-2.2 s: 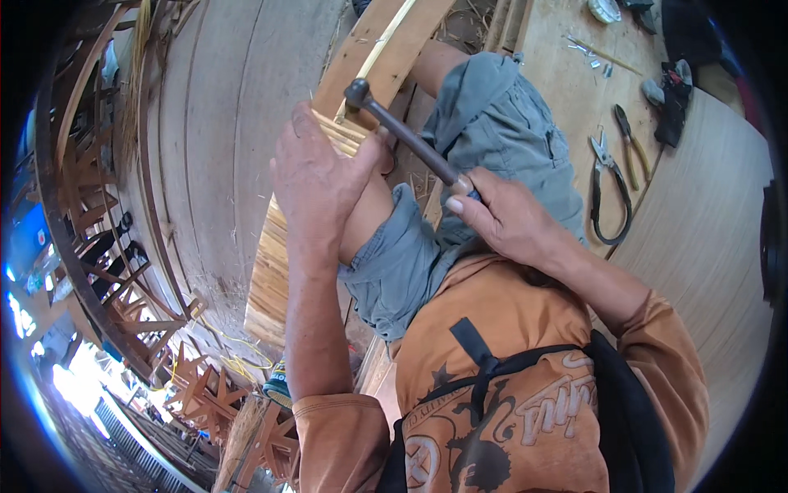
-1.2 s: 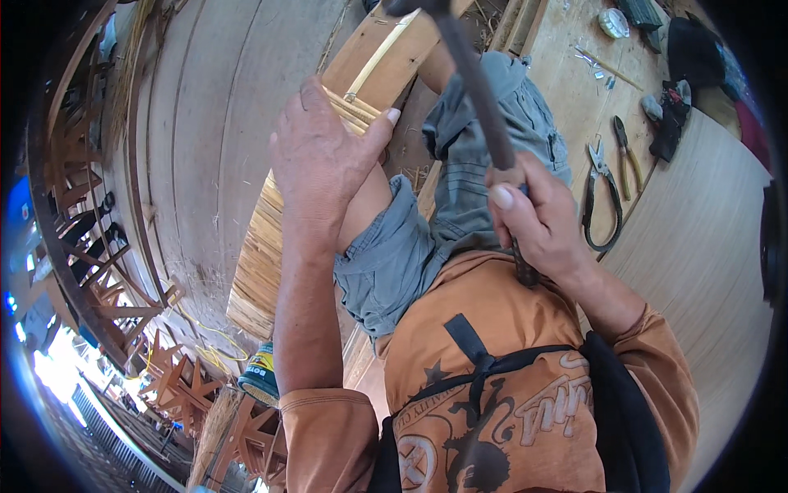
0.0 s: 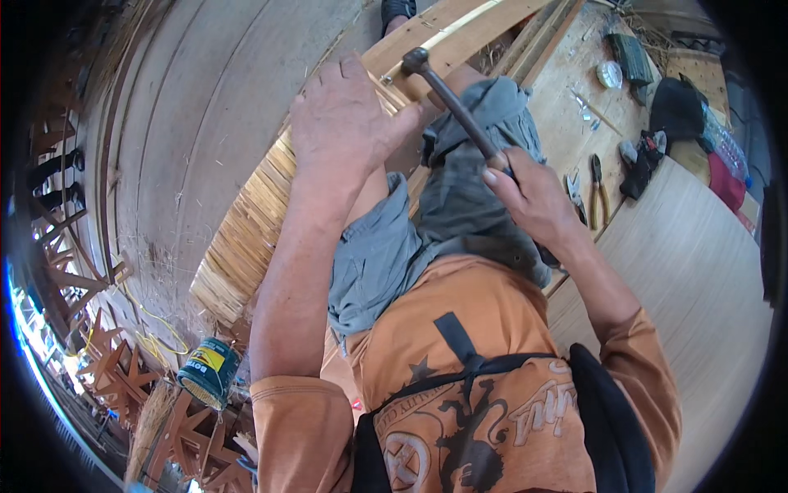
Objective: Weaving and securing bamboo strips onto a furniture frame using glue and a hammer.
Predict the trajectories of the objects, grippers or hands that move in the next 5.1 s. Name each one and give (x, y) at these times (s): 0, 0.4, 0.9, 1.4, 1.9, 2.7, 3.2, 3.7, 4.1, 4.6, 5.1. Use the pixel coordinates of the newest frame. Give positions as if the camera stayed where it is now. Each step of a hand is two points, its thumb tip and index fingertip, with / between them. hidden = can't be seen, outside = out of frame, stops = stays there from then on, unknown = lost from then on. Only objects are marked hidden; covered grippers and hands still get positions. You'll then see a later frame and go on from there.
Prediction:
hammer with dark handle: (478, 138) (471, 141) (544, 148) (564, 221) stops
curved wooden frame piece partly wrapped in bamboo: (419, 52) (420, 50) (434, 37) (453, 26) (451, 21) outside outside outside outside outside outside
left hand: (410, 104)/(352, 64) (410, 105)/(351, 62) (396, 118)/(336, 61) (397, 120)/(344, 62) (391, 121)/(335, 59) (387, 63)/(335, 13) (348, 34)/(339, 32) outside/(346, 29) outside/(355, 37) (358, 28)/outside (362, 28)/outside
right hand: (488, 186)/(499, 175) (479, 187)/(496, 174) (541, 178)/(540, 172) (587, 103)/(582, 107) outside (593, 32)/(586, 35) (645, 151)/(644, 147) (541, 119)/(539, 110) (374, 128)/(377, 101) (263, 257)/(253, 213) (281, 212)/(297, 166)

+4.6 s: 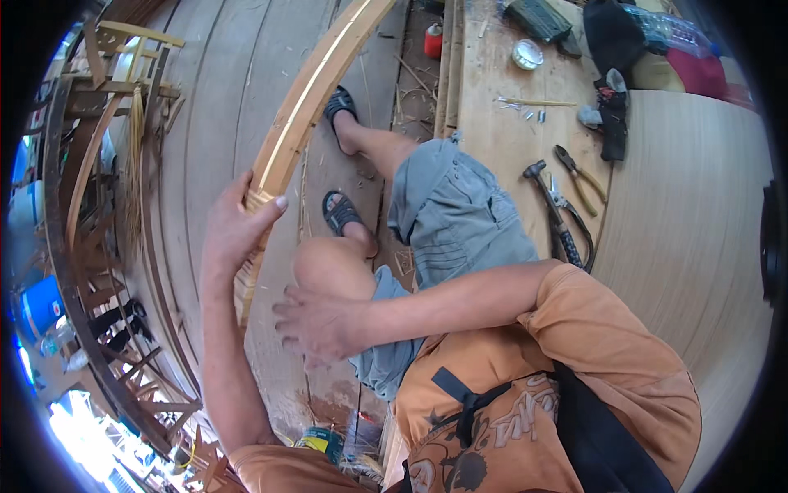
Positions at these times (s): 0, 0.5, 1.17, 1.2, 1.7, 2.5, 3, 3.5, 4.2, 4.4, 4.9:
curved wooden frame piece partly wrapped in bamboo: (283, 138) (280, 139) (301, 112) (300, 111) (349, 121) (333, 129) stops
left hand: (281, 196)/(252, 173) (281, 198)/(238, 169) (290, 199)/(257, 175) (290, 199)/(258, 174) (335, 214)/(289, 191) (455, 288)/(461, 286) (454, 257)/(449, 254) (429, 271)/(424, 264) (342, 351)/(328, 335) (377, 382)/(370, 375) (337, 319)/(345, 315)
right hand: (302, 368)/(285, 342) (307, 332)/(307, 293) (434, 88)/(437, 74) (444, 89)/(447, 76) (424, 148)/(423, 125) (510, 186)/(515, 186) (515, 201)/(512, 192) (538, 192)/(535, 199) (351, 300)/(337, 294) (398, 334)/(393, 331) (365, 277)/(379, 273)

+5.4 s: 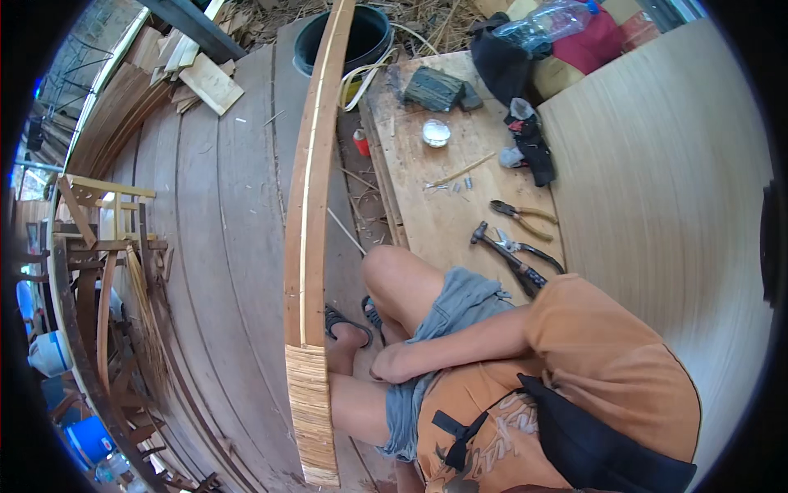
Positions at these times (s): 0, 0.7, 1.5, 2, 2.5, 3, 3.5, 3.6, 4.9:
curved wooden frame piece partly wrapped in bamboo: (303, 265) (303, 265) (303, 265) (303, 265) (303, 265) (309, 228) (314, 239) stops
bundle of thin bamboo strips: (367, 76) (364, 70) (387, 120) (389, 129) (364, 176) outside (423, 12) (419, 15) (385, 7)
left hand: (405, 410)/(410, 412) (371, 409)/(376, 415) (383, 188)/(389, 185) (399, 202)/(395, 196) (328, 403)/(325, 394) (280, 312)/(245, 291) (327, 328)/(284, 315) (330, 330)/(285, 316) (332, 322)/(287, 305)
right hand: (384, 382)/(390, 378) (344, 72)/(342, 78) (392, 187)/(386, 187) (406, 190)/(388, 189) (363, 134)/(349, 137) outside outside outside outside

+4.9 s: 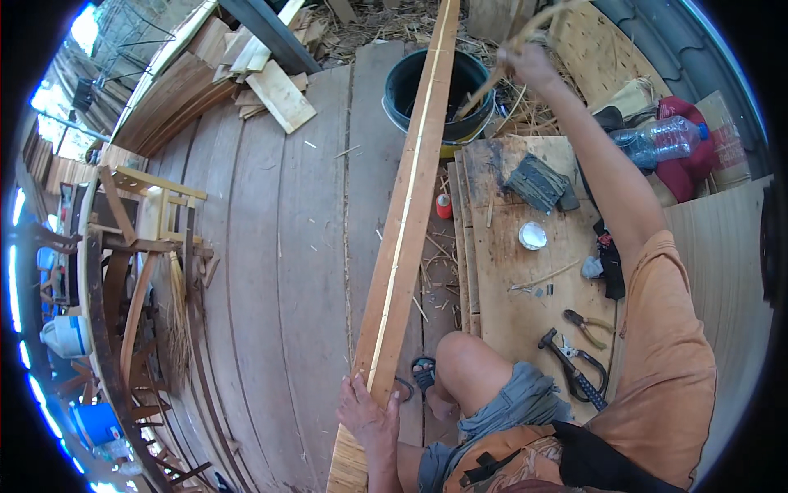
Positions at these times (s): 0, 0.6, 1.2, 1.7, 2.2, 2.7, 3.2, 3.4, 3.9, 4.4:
curved wooden frame piece partly wrapped in bamboo: (387, 308) (386, 325) stops
bundle of thin bamboo strips: (499, 71) (371, 87) (452, 173) (301, 273) (316, 287) (313, 293) (293, 297) (267, 330) (285, 310) (334, 259)
left hand: (397, 398)/(356, 378) (371, 176)/(274, 116) (235, 408)/(235, 415) (277, 364)/(280, 377) (295, 342)/(294, 352) (296, 343)/(296, 350) (283, 340)/(284, 351) (265, 342)/(269, 342) (270, 300)/(273, 295) (321, 275)/(329, 277)
right hand: (498, 43)/(504, 48) outside (636, 31)/(623, 28) (477, 120)/(491, 115) (596, 11)/(593, 20) unknown

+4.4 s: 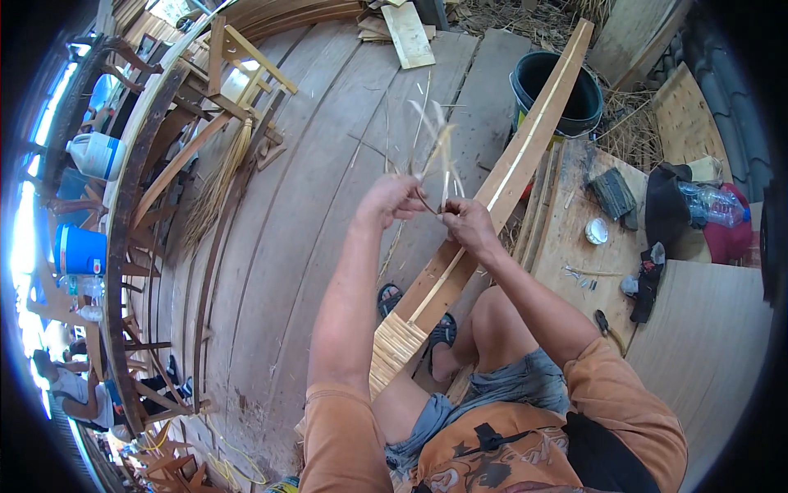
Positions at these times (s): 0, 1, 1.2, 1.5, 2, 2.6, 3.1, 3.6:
single long bamboo strip: hidden (391, 236) (370, 250) (337, 214) (373, 260) (355, 269) (359, 303) (334, 303)
left hand: (418, 175)/(420, 183) (385, 200)/(382, 196) (330, 201)/(339, 204) (266, 181)/(277, 185) (233, 219)/(241, 226) (196, 246)/(216, 250) (405, 321)/(405, 320) (384, 298)/(384, 299)

